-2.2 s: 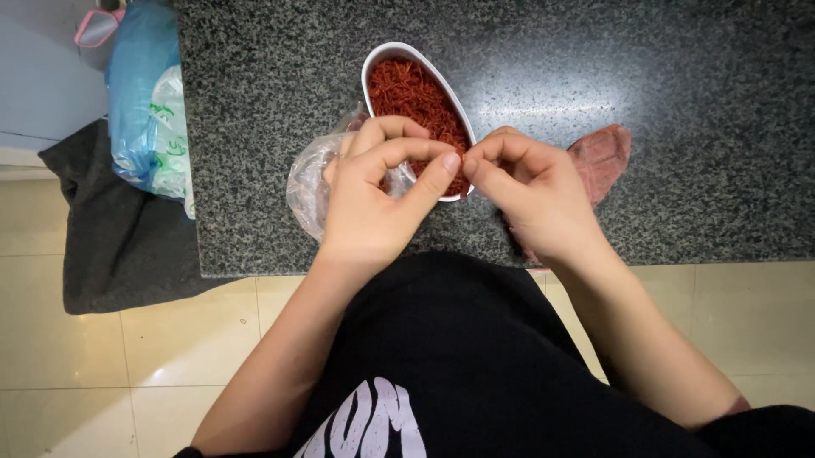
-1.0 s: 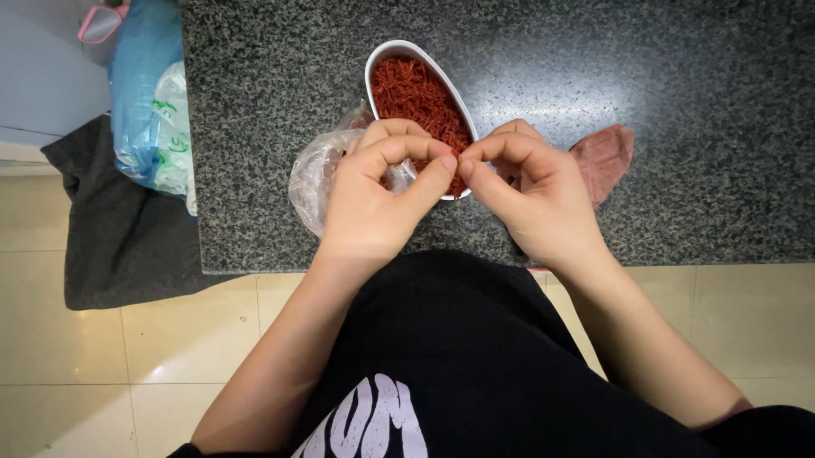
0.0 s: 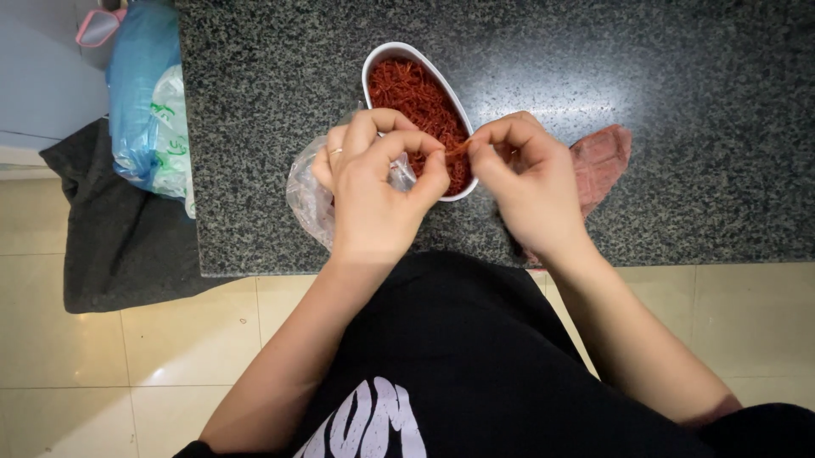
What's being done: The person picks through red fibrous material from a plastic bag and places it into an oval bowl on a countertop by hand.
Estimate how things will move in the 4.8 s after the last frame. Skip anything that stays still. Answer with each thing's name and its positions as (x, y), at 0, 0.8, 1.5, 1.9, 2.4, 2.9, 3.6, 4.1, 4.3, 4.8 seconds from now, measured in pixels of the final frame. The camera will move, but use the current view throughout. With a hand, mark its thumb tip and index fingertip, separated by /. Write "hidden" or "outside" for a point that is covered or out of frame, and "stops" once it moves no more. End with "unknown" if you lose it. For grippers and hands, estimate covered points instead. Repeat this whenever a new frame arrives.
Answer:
red fibrous strip: (457, 149) (456, 142) (454, 148) (484, 134) (459, 142) hidden hidden hidden hidden hidden
red fibrous strip: hidden hidden hidden hidden hidden hidden hidden (391, 169) (410, 160) (449, 149)
left hand: (441, 165)/(432, 160) (435, 153)/(426, 146) (435, 159)/(427, 155) (422, 144)/(416, 139) (430, 139)/(420, 127) (339, 179)/(331, 166) (328, 198)/(312, 179) (374, 185)/(368, 170) (408, 176)/(403, 156) (445, 164)/(435, 153)
right hand: (477, 148)/(475, 149) (480, 143)/(479, 137) (476, 150)/(476, 148) (507, 129)/(503, 129) (466, 145)/(473, 140) (461, 156)/(460, 140) (364, 196)/(367, 180) (403, 175)/(408, 161) (423, 172)/(426, 159) (457, 159)/(462, 147)

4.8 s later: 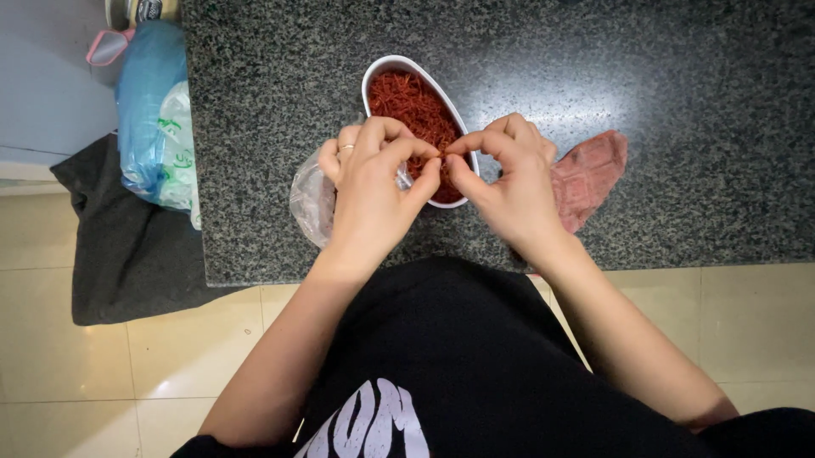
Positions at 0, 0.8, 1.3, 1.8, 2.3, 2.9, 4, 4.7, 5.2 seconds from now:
red fibrous strip: (442, 155) (461, 138) (460, 135) (464, 142) (455, 143) (454, 133) (450, 139) (437, 150) (452, 141)
left hand: (438, 169)/(428, 159) (437, 132)/(451, 133) (451, 144)/(448, 138) (467, 168)/(455, 152) (459, 170)/(444, 156) (434, 154)/(428, 148) (411, 154)/(405, 150) (428, 169)/(422, 155) (421, 156)/(414, 154)
right hand: (450, 165)/(455, 153) (479, 140)/(478, 139) (470, 145)/(475, 136) (474, 142)/(475, 135) (465, 144)/(462, 139) (486, 129)/(482, 125) (482, 128)/(473, 124) (453, 149)/(445, 145) (475, 136)/(469, 131)

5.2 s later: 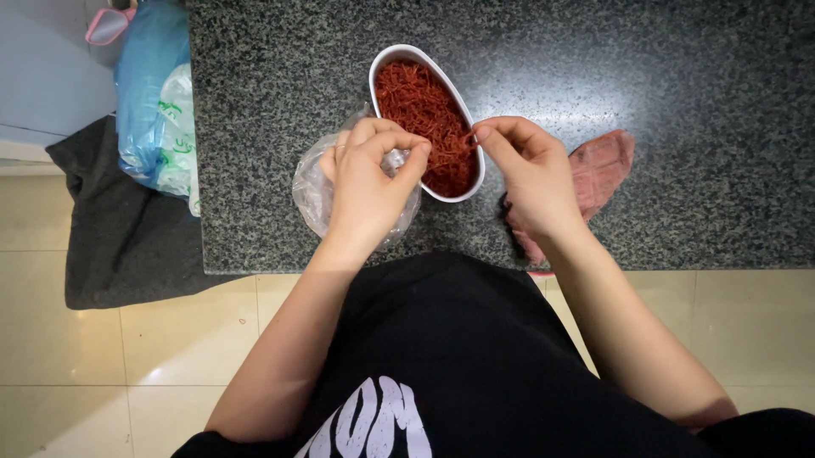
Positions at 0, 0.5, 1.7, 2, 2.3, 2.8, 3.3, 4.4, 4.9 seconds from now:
red fibrous strip: hidden hidden (385, 164) (420, 160) (426, 161) (433, 156) (431, 153) (433, 150) (426, 148)
left hand: (428, 153)/(421, 150) (408, 144)/(405, 129) (378, 177)/(370, 175) (411, 168)/(401, 161) (428, 170)/(414, 166) (420, 170)/(411, 167) (409, 160)/(402, 156) (411, 164)/(402, 159) (390, 152)/(387, 147)
right hand: (483, 134)/(477, 129) (480, 140)/(475, 136) (449, 167)/(442, 158) (436, 168)/(433, 160) (438, 168)/(438, 160) (449, 163)/(451, 157) (454, 155)/(464, 147) (466, 158)/(466, 155) (459, 155)/(466, 144)

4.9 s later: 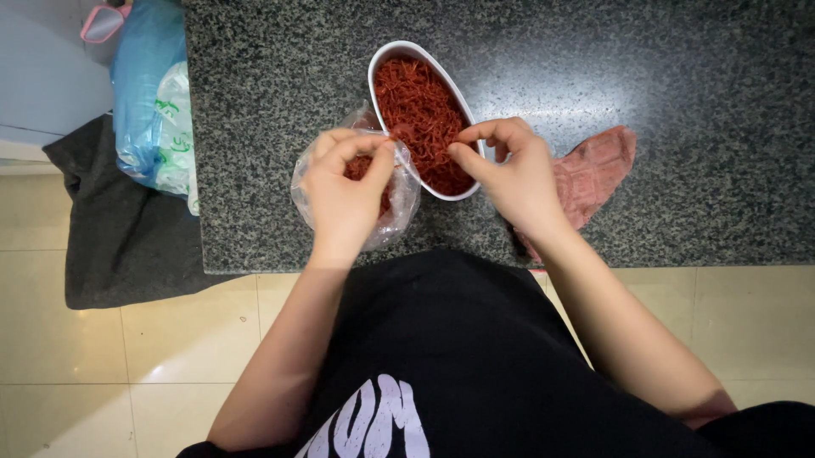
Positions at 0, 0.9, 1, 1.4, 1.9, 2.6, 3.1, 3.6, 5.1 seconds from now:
red fibrous strip: (423, 145) (434, 153) (430, 156) (431, 159) (430, 152) (425, 150) (437, 154) (431, 154) hidden
left hand: (387, 150)/(384, 145) (411, 163)/(406, 138) (424, 172)/(422, 147) (422, 171)/(417, 161) (403, 160)/(394, 153) (395, 156)/(387, 149) (428, 172)/(422, 162) (432, 171)/(420, 157) (382, 172)/(378, 162)
right hand: (456, 152)/(464, 141) (445, 165)/(453, 154) (438, 175)/(449, 160) (442, 174)/(450, 163) (457, 158)/(463, 151) (453, 154)/(462, 147) (449, 146)/(453, 144) (443, 156)/(442, 147) (459, 146)/(450, 141)

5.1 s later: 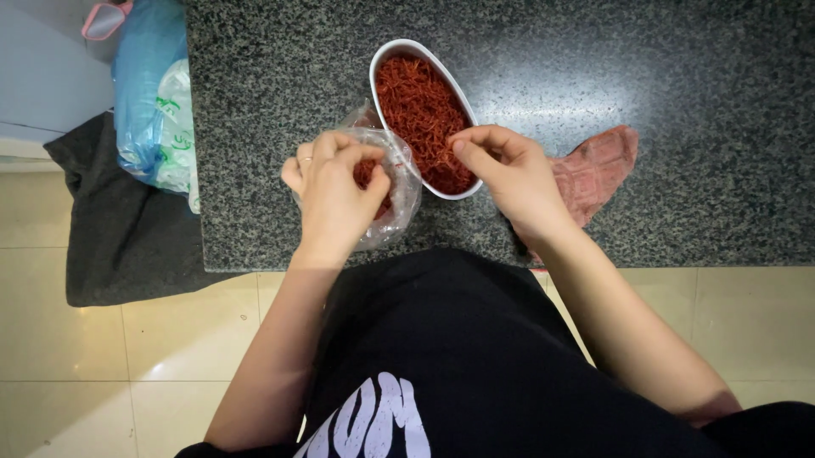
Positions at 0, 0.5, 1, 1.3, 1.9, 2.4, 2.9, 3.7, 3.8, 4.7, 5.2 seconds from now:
red fibrous strip: (379, 163) (435, 158) (434, 157) (433, 156) (438, 156) (440, 145) hidden hidden hidden hidden hidden
red fibrous strip: hidden hidden hidden hidden hidden hidden hidden hidden hidden (409, 163) (424, 153)
left hand: (383, 171)/(380, 161) (433, 173)/(425, 165) (428, 170)/(421, 164) (428, 169)/(418, 163) (434, 168)/(425, 159) (410, 155)/(403, 151) (428, 145)/(430, 131) (367, 181)/(363, 173) (366, 177)/(360, 171) (396, 168)/(385, 164) (418, 159)/(407, 156)
right hand: (461, 146)/(452, 140) (448, 154)/(440, 148) (449, 154)/(441, 144) (446, 156)/(441, 151) (447, 158)/(446, 155) (473, 147)/(468, 145) (467, 154)/(470, 143) (466, 154)/(462, 145) (464, 156)/(460, 147) (436, 172)/(431, 168) (439, 164)/(434, 156)

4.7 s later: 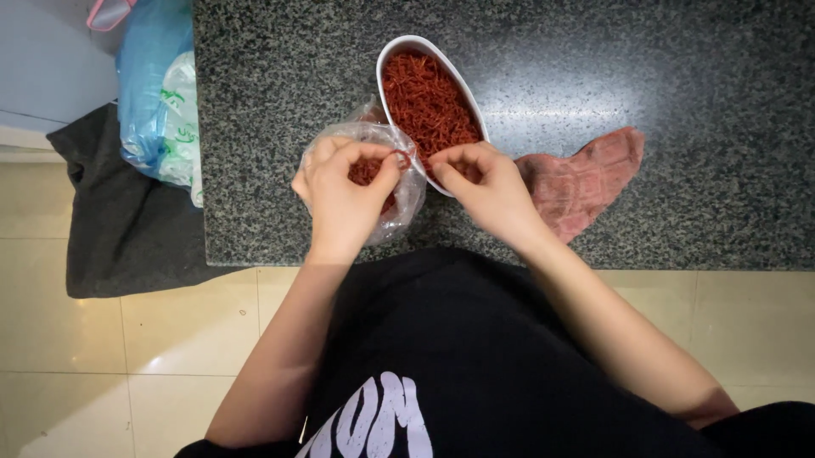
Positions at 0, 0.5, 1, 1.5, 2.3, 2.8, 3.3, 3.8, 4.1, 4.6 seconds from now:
red fibrous strip: (411, 159) (427, 150) (435, 154) (433, 149) (444, 144) (434, 139) (424, 144) (427, 146) (431, 147) (434, 146)
left hand: (399, 164)/(387, 160) (421, 156)/(410, 153) (424, 163)/(417, 151) (425, 159)/(417, 154) (429, 162)/(420, 159) (413, 150)/(402, 149) (412, 147)/(403, 145) (417, 149)/(409, 148) (419, 149)/(409, 148) (432, 162)/(421, 151)
right hand: (438, 169)/(433, 166) (442, 161)/(437, 153) (444, 173)/(455, 158) (440, 166)/(449, 144) (466, 137)/(462, 138) (462, 138)/(458, 145) (443, 156)/(435, 151) (441, 154)/(432, 151) (446, 153)/(433, 153) (443, 156)/(442, 152)

